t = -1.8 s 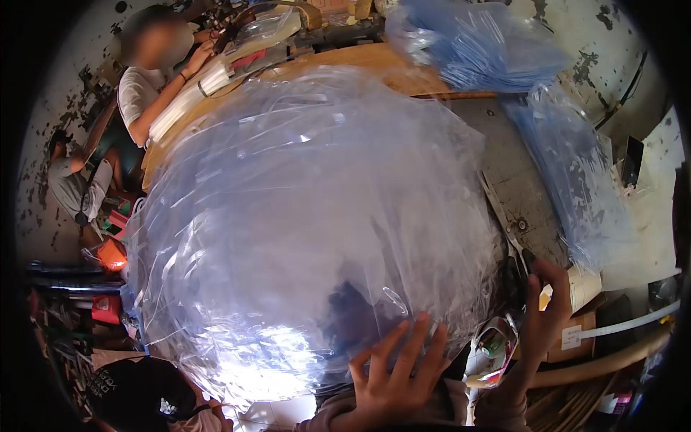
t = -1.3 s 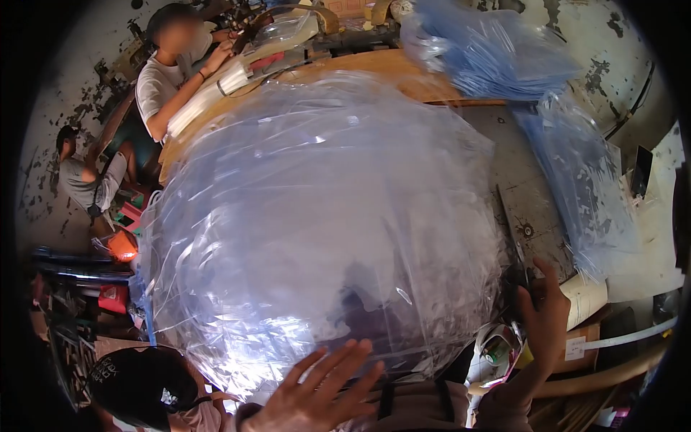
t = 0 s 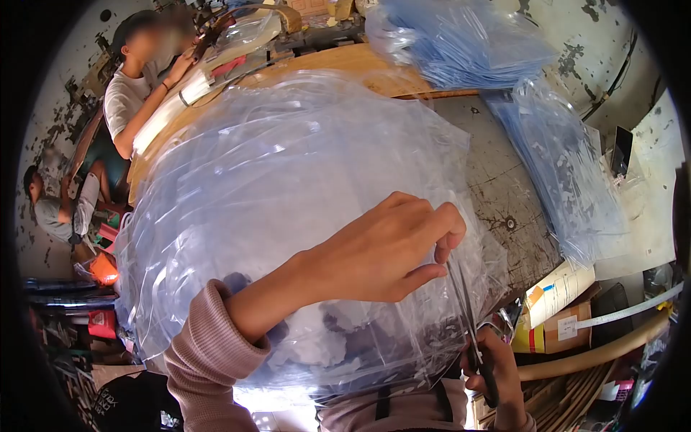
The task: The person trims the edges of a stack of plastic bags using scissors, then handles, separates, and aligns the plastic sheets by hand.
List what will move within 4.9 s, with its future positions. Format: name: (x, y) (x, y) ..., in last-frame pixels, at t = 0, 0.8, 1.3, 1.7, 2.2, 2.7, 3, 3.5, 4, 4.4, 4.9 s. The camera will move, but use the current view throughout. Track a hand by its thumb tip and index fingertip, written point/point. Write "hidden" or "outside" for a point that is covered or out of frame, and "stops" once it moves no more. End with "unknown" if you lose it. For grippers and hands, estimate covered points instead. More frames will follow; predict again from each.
black-handled scissors: (472, 333) (471, 336) (470, 334) (467, 333) (462, 333) (456, 331) (457, 332) (457, 330) (454, 327) (455, 327) (449, 332)
clear plastic bag: (340, 248) (290, 249) (274, 252) (273, 249) (319, 247) (330, 245) stops
left hand: (436, 273)/(451, 252) (441, 268)/(439, 274) (447, 267)/(447, 269) (462, 270)/(452, 253) (442, 253)/(432, 241) (440, 245)/(427, 237) (438, 240)/(426, 232) (439, 242)/(428, 233) (439, 241)/(427, 234) (413, 216)/(405, 201) (419, 237)/(411, 223)
right hand: (460, 391)/(463, 348) (471, 353)/(485, 328) (465, 345)/(476, 321) (457, 353)/(473, 330) (459, 382)/(466, 341) (450, 373)/(459, 339) (449, 376)/(459, 339) (453, 376)/(464, 336) (447, 370)/(462, 335) (448, 375)/(461, 341) (448, 377)/(459, 343)

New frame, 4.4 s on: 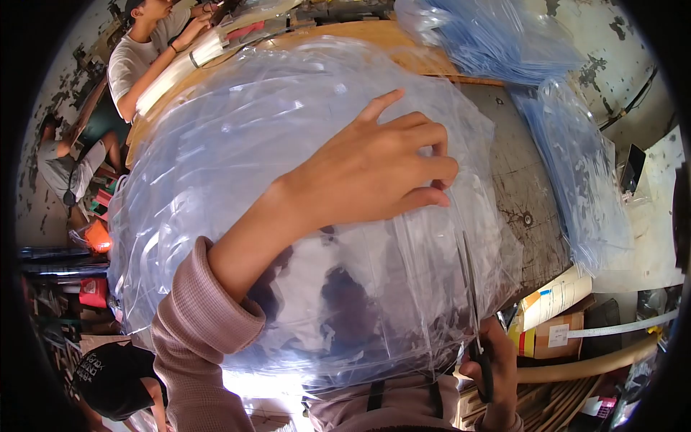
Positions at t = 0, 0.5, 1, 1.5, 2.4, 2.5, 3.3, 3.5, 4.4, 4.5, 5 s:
black-handled scissors: (474, 322) (471, 327) (470, 328) (470, 327) (469, 324) (469, 322) (471, 320) (492, 313) (517, 200) stops
clear plastic bag: (340, 221) (343, 223) (338, 224) (342, 224) (338, 225) (337, 226) (331, 221) (328, 221) (302, 217) stops
left hand: (441, 196)/(434, 180) (444, 221)/(438, 204) (446, 219)/(436, 203) (448, 223)/(436, 207) (451, 224)/(435, 207) (450, 225)/(436, 209) (453, 226)/(442, 211) (453, 224)/(439, 213) (455, 252)/(453, 237) stops
right hand: (459, 373)/(469, 337) (461, 376)/(468, 339) (463, 382)/(466, 346) (459, 379)/(464, 342) (453, 381)/(463, 340) (460, 378)/(465, 337) (461, 376)/(465, 333) (463, 364)/(484, 324) (472, 286)/(464, 285) stops

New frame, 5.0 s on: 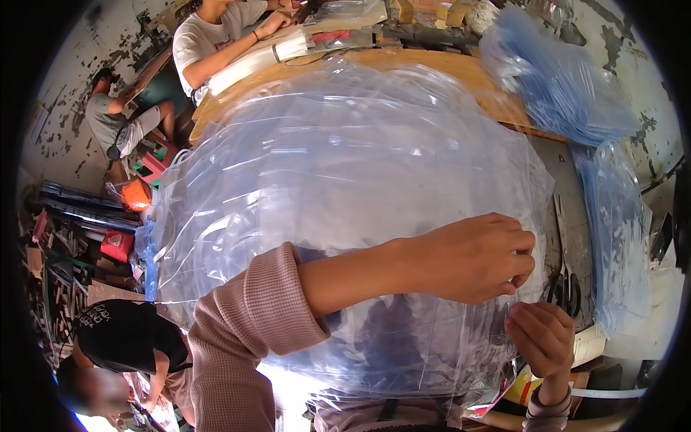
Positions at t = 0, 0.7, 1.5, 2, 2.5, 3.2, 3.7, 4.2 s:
clear plastic bag: (383, 238) (388, 236) (413, 235) (392, 238) (390, 229) stops
left hand: (507, 296)/(509, 283) (491, 347)/(490, 339) (474, 365)/(482, 359) (498, 324)/(502, 319) (499, 324)/(501, 319) (499, 324)/(500, 317) (499, 324)/(500, 317) (501, 314)/(504, 308)
right hand: (512, 332)/(509, 324) (514, 330)/(517, 316) (545, 265)/(552, 262) (560, 303)/(574, 293) (568, 311)/(580, 303) (561, 341)/(539, 356) (562, 302)/(576, 293) (569, 292)/(584, 277)

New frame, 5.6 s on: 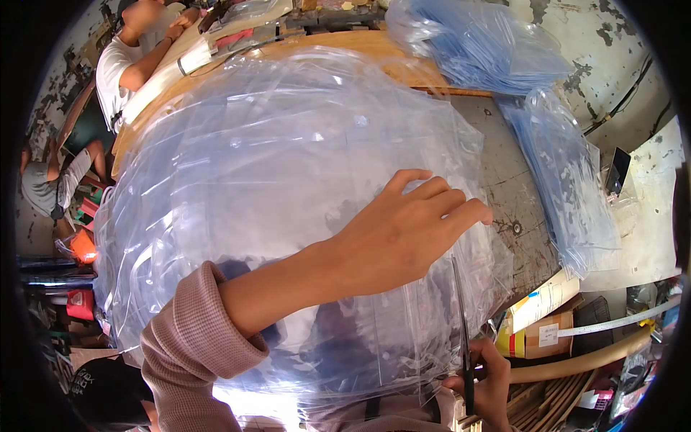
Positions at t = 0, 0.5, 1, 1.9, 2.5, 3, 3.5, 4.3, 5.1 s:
black-handled scissors: (464, 340) (470, 342) (482, 335) (475, 319) (474, 314) (478, 314) (478, 313) (479, 306) (477, 306)
clear plastic bag: (333, 238) (326, 242) (344, 244) (346, 236) (343, 235) (350, 230) (356, 227) (347, 227) (347, 224)
left hand: (439, 226)/(481, 219) (444, 232)/(447, 225) (450, 252)/(438, 240) (446, 244)/(472, 207) (452, 242)/(472, 205) (450, 243)/(468, 210) (453, 242)/(469, 211) (451, 239)/(468, 208) (452, 227)/(471, 203)
right hand: (432, 383)/(464, 356) (460, 388)/(459, 360) (481, 388)/(460, 358) (460, 380)/(467, 344) (462, 383)/(469, 341) (471, 385)/(475, 350) (464, 382)/(459, 339) (471, 380)/(466, 351) (464, 380)/(463, 344)

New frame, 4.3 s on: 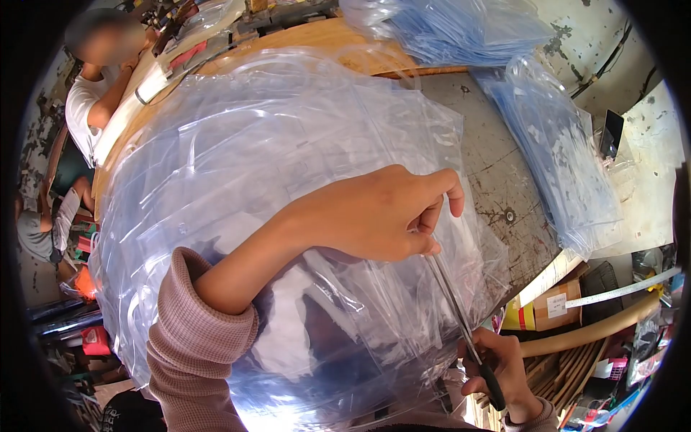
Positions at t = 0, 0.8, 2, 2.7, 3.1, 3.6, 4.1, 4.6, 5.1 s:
black-handled scissors: (464, 326) (464, 324) (461, 316) (461, 315) (463, 316) (461, 310) (460, 302) stops
clear plastic bag: (315, 251) (314, 248) (305, 242) (304, 241) (299, 243) (295, 239) (293, 243) (290, 245) (291, 248)
left hand: (430, 249)/(448, 212) (430, 236)/(450, 205) (403, 196)/(410, 184) (409, 207)/(397, 197) (410, 199)/(397, 192) (410, 202)/(399, 191) (410, 199)/(399, 189) (408, 196)/(397, 188) (404, 190)/(410, 186)
right hand: (463, 394)/(462, 356) (457, 392)/(458, 348) (458, 381)/(456, 346) (463, 379)/(458, 345) (449, 378)/(459, 339) (459, 376)/(459, 336) (445, 371)/(456, 328) (438, 366)/(455, 329) (446, 357)/(463, 306)

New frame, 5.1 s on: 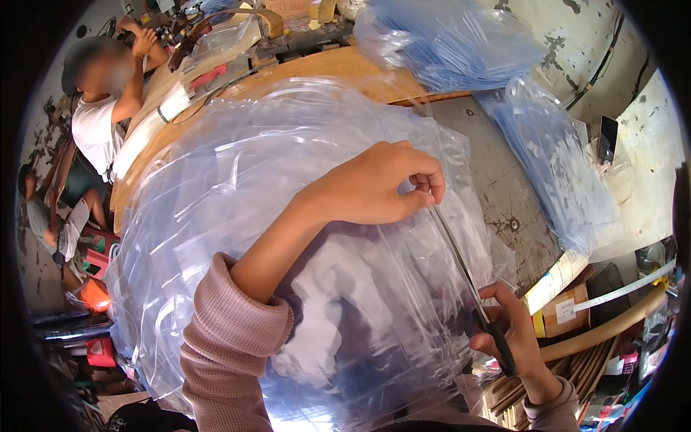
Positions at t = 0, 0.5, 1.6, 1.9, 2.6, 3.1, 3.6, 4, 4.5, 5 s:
left hand: (426, 204)/(431, 201) (425, 200)/(430, 198) (414, 199)/(411, 195) (414, 197)/(408, 192) (417, 193)/(411, 189) (418, 194)/(411, 191) (418, 193)/(412, 190) (417, 193)/(410, 191) (414, 188)/(407, 176) (417, 185)/(408, 176)
right hand: (469, 343)/(478, 303) (463, 347)/(474, 311) (460, 358)/(487, 312) (450, 344)/(482, 305) (465, 360)/(478, 317) (457, 355)/(477, 316) (462, 349)/(477, 316) (455, 344)/(474, 315) (466, 342)/(475, 310) (464, 344)/(475, 309)

